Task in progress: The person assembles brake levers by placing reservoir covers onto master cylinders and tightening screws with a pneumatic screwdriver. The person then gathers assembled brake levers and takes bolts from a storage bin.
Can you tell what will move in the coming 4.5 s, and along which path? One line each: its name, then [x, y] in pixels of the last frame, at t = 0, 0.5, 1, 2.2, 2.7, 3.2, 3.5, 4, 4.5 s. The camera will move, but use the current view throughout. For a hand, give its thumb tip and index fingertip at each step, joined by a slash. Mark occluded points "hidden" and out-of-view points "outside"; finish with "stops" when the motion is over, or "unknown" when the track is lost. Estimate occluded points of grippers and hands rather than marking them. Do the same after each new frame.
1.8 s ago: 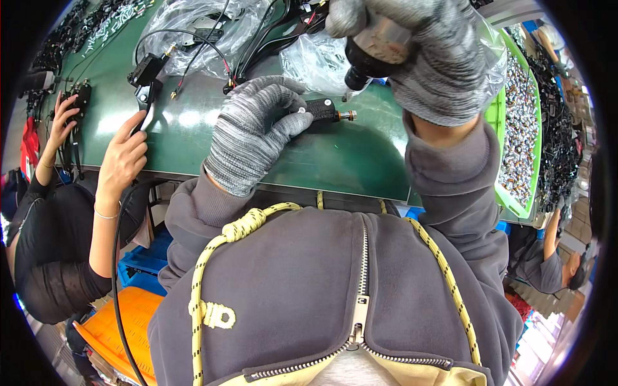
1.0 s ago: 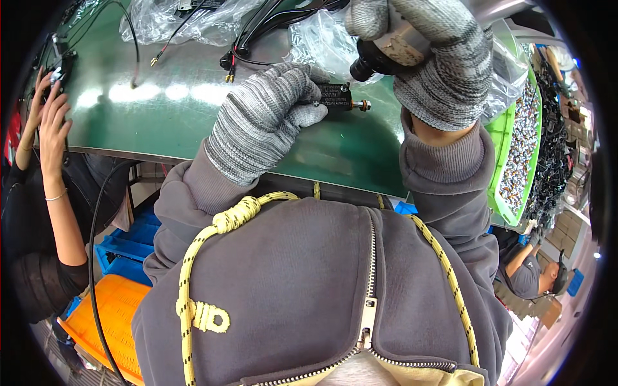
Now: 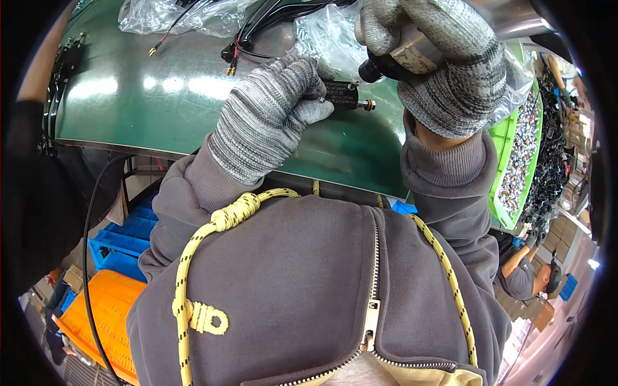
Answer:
silver pneumatic screwdriver: [449, 34] [444, 36] [445, 32] outside [437, 1] [412, 5] [410, 37] [469, 44] [476, 54]
black brake lever with capped cylinder: [335, 96] [335, 95] [336, 95] [350, 97] [352, 101] [341, 96] [331, 103] stops
left hand: [329, 108]/[318, 90] [329, 106]/[318, 91] [329, 104]/[317, 89] [360, 111]/[353, 98] [361, 113]/[355, 99] [369, 112]/[366, 97] [337, 115]/[331, 89] [316, 112]/[312, 93] [313, 118]/[305, 106]
right hand: [392, 18]/[371, 7] outside/[363, 1] outside/[371, 6] outside unknown

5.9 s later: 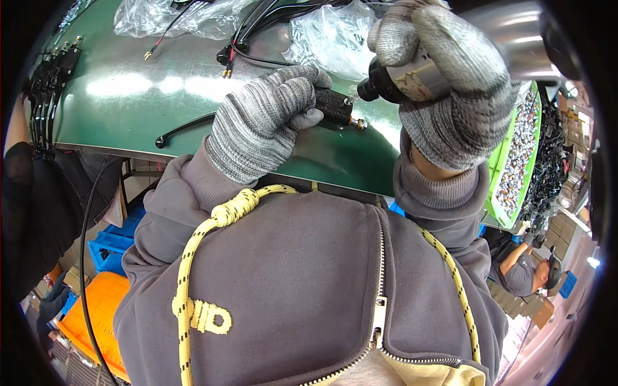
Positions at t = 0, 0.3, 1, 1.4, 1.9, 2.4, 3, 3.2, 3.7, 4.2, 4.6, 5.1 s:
silver pneumatic screwdriver: [468, 60] [465, 41] [519, 48] [504, 45] [472, 16] [449, 25] [440, 14] [437, 6] outside [522, 36] [507, 42] outside
black brake lever with capped cylinder: [328, 106] [330, 110] [323, 108] [319, 115] [309, 102] [313, 103] [313, 100] [318, 101] [320, 102] [132, 72] [64, 70] [64, 70]
glossy brake lever with wire: [270, 14] [270, 14] [270, 14] [270, 14] [270, 14] [270, 14] [270, 14] [270, 14] [270, 14] [270, 14] [270, 14] outside
black brake lever with master cylinder: hidden hidden hidden hidden hidden hidden hidden hidden hidden outside outside [320, 39]
left hand: [315, 115]/[318, 101] [322, 116]/[326, 88] [320, 112]/[319, 94] [326, 128]/[326, 102] [314, 120]/[303, 67] [321, 115]/[314, 65] [330, 119]/[312, 82] [330, 117]/[311, 75] [325, 111]/[317, 73] [158, 54]/[139, 30] [189, 2]/outside [248, 6]/outside

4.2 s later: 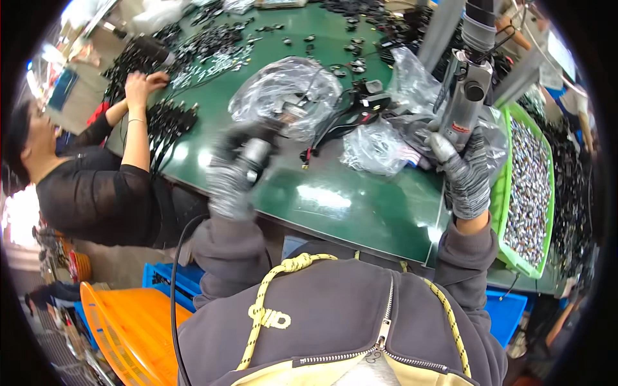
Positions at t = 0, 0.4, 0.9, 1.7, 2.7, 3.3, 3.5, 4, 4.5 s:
silver pneumatic screwdriver: [465, 101] [448, 116] [404, 91] [409, 85] stops
black brake lever with capped cylinder: [256, 150] [207, 127] stops
glossy brake lever with wire: [355, 108] [355, 108] [327, 104] [334, 188] [349, 181] stops
black brake lever with master cylinder: [362, 118] [362, 118] [357, 149] [345, 209] [365, 213] stops
black reservoir cover: hidden hidden hidden hidden hidden [288, 103] [292, 117] [359, 161] [362, 158]
black rubber gasket: hidden hidden hidden hidden hidden hidden [453, 107] [376, 158] [376, 155]
left hand: [270, 145]/[258, 127] [279, 113]/[260, 89] [316, 121]/[311, 103] [294, 227]/[301, 216] [297, 167]/[302, 151] [278, 119]/[281, 102] [306, 124]/[305, 115] [352, 139]/[373, 143] [355, 140]/[361, 133]
right hand: [432, 140]/[444, 113] [419, 184]/[438, 143] [406, 188]/[417, 144] [395, 183]/[391, 163] [470, 163]/[478, 147] [422, 98]/[417, 87] [445, 122]/[447, 106] [378, 166]/[378, 149] [379, 165]/[372, 156]

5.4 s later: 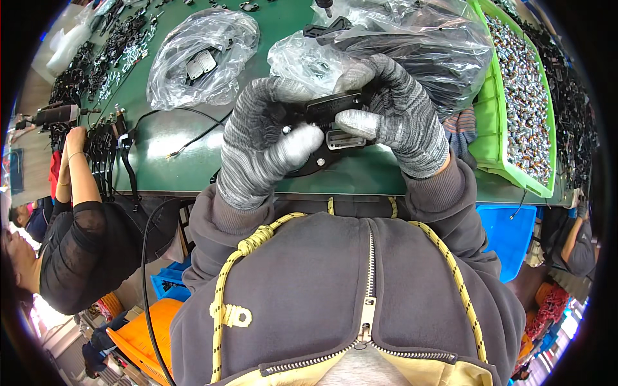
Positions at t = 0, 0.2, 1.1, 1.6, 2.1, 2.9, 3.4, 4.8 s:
glossy brake lever with wire: [288, 127] [287, 124] [286, 113] [286, 122] stops
black reservoir cover: [333, 107] [323, 103] [311, 100] stops
black reservoir cover: hidden hidden hidden hidden [216, 54] [302, 69] [329, 94] [343, 124]
black rubber gasket: hidden hidden hidden hidden [325, 30] [342, 79] [350, 94] hidden
left hand: [316, 137]/[298, 93] [308, 121]/[292, 90] [314, 122]/[292, 89] [273, 110]/[263, 79] [213, 64]/[209, 49] [296, 84]/[309, 68] [307, 103]/[334, 59] [332, 138]/[321, 97]
right hand: [348, 125]/[348, 75] [338, 114]/[332, 74] [302, 109]/[300, 95] [311, 118]/[307, 98] [332, 40]/[330, 23] [353, 85]/[339, 65] [364, 100]/[342, 79] [356, 127]/[351, 110]

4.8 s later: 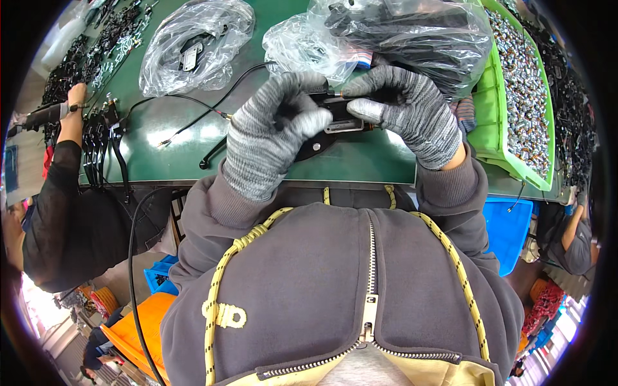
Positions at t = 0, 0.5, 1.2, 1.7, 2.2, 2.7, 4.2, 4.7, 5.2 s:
black reservoir cover: [338, 106] [339, 128] stops
small silver screws: hidden hidden hidden hidden hidden hidden [237, 102] [254, 107] hidden
left hand: [327, 121]/[315, 79] [337, 149]/[327, 112] [325, 152]/[322, 114] [82, 91]/[83, 89] [364, 259]/[374, 230] [296, 45]/[317, 71] [218, 81]/[240, 80] [233, 80]/[262, 81] [245, 80]/[265, 90]
right hand: [352, 111]/[347, 93] [340, 117]/[349, 113] [318, 51]/[302, 44] [279, 75]/[290, 63] [315, 39]/[321, 31] [312, 63]/[304, 44] [320, 52]/[316, 43] [309, 48]/[298, 42] [328, 73]/[317, 67]

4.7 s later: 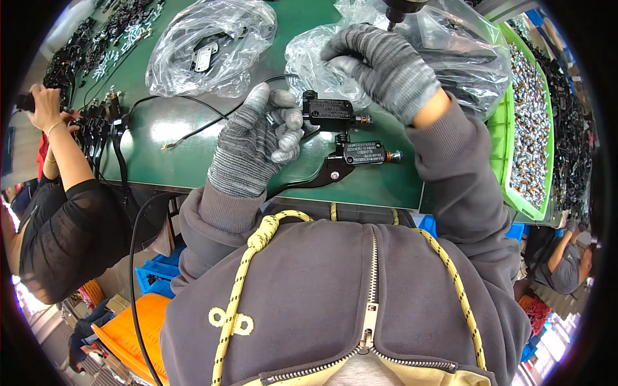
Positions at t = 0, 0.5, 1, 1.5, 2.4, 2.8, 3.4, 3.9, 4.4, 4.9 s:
small silver screws: [273, 121] hidden hidden hidden hidden hidden [272, 105] [276, 109] hidden hidden
left hand: [253, 89]/[286, 95] [269, 93]/[290, 107] [330, 130]/[321, 95] [334, 129]/[323, 97] [338, 129]/[331, 96] [334, 131]/[326, 97] [221, 73]/[290, 68] [234, 67]/[300, 60] [274, 99]/[293, 91] [317, 105]/[310, 96]
right hand: [335, 66]/[324, 57] [352, 95]/[342, 86] [344, 109]/[339, 98] [350, 98]/[341, 94] [350, 97]/[345, 101] [351, 98]/[343, 100] [296, 89]/[285, 74] [283, 103]/[277, 82] [325, 104]/[323, 91] [321, 118]/[318, 100]

